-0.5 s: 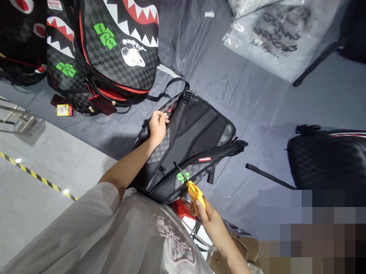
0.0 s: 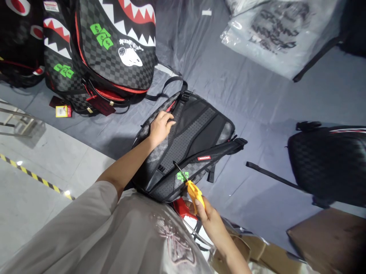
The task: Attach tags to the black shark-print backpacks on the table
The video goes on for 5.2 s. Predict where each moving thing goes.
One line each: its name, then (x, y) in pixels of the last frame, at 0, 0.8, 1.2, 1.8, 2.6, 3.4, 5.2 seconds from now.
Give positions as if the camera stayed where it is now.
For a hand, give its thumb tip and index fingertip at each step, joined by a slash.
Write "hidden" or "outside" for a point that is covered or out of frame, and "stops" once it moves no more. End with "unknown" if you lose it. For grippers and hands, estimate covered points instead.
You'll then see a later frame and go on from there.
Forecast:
yellow air blow gun: (195, 194) (194, 193) (194, 191) (196, 184) (200, 182) (190, 154) (186, 224)
left hand: (172, 121)/(173, 121) (173, 121)/(175, 119) (162, 113)/(163, 116) (168, 120)/(165, 114) (169, 121)/(169, 117) (168, 121)/(169, 119) (140, 157)/(143, 158)
right hand: (195, 200)/(194, 206) (195, 199)/(193, 205) (196, 198)/(194, 205) (197, 192)/(192, 195) (202, 189)/(194, 190) (189, 160)/(185, 161) (184, 232)/(188, 231)

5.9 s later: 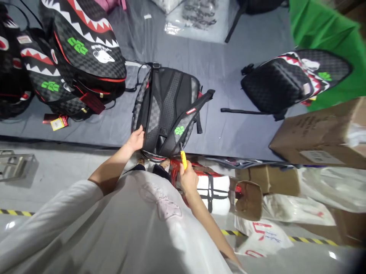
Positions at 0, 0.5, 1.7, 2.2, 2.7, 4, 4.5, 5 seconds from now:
yellow air blow gun: (184, 160) (187, 144) (182, 175) (172, 171) (190, 163) hidden hidden (176, 148)
black shark-print backpack: (167, 112) (169, 105) (167, 102) (164, 107) (181, 89) (197, 104) (177, 91) (170, 92)
left hand: (143, 124)/(156, 129) (144, 115)/(158, 116) (139, 110)/(158, 114) (162, 145)/(175, 135) (174, 116)/(179, 108) (225, 117)/(208, 121) (201, 91)/(189, 100) (188, 75)/(181, 88)
right hand: (180, 162)/(183, 160) (185, 149)/(189, 151) (181, 179)/(182, 179) (170, 172)/(170, 174) (189, 169)/(187, 163) unknown

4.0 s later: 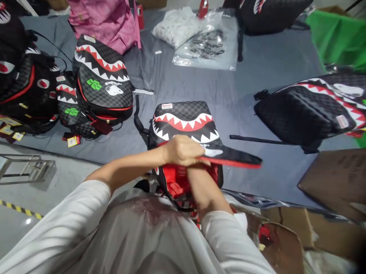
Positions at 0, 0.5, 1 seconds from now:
black shark-print backpack: (184, 145) (166, 130) (161, 129)
left hand: (209, 164)/(196, 161) (185, 136)/(178, 139) (175, 118)/(173, 125)

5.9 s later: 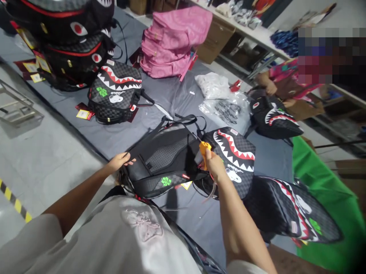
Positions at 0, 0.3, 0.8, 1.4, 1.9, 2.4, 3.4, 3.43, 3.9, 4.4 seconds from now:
yellow air blow gun: (204, 151) (166, 161) (175, 162) (217, 197) (220, 187) (175, 225) (161, 194) (161, 195) (159, 206) (134, 214)
black shark-print backpack: (163, 160) (161, 156) (161, 157) (163, 156) (166, 156) (168, 157) (171, 152) (172, 152) (172, 152) (171, 146)
left hand: (132, 152)/(135, 156) (130, 145)/(133, 159) (147, 165)/(148, 152) (162, 178)/(163, 174) (167, 184)/(168, 170) (135, 147)/(137, 151) (142, 142)/(153, 155) (142, 142)/(153, 154) (143, 138)/(155, 150) (148, 141)/(155, 153)
right hand: (197, 153)/(194, 160) (167, 157)/(172, 167) (180, 154)/(185, 164) (222, 192)/(231, 210) (220, 190)/(224, 203) (176, 228)/(173, 232) (156, 197)/(159, 201) (156, 197)/(159, 201) (156, 207)/(158, 209) (131, 215)/(132, 217)

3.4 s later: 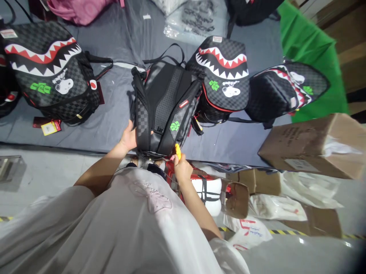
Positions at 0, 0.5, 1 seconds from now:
yellow air blow gun: (178, 151) (182, 161) (166, 180)
left hand: (130, 120)/(148, 124) (129, 115)/(148, 119) (135, 114)/(149, 121)
right hand: (175, 156)/(180, 157) (180, 163)/(182, 163) (164, 182)/(166, 182)

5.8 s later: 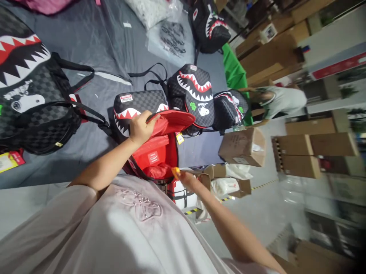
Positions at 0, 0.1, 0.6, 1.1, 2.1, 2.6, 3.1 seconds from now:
yellow air blow gun: hidden (161, 180) (169, 147) (159, 149) (181, 157) (185, 176) hidden
black shark-print backpack: (146, 129) (147, 130) (165, 131) (166, 130) (164, 130) (159, 135) (151, 138)
left hand: (160, 114)/(152, 121) (162, 116)/(155, 123) (168, 122)/(157, 126) (175, 124)/(163, 126) (174, 131)/(161, 131) (155, 172)/(156, 158) (141, 140)/(130, 138)

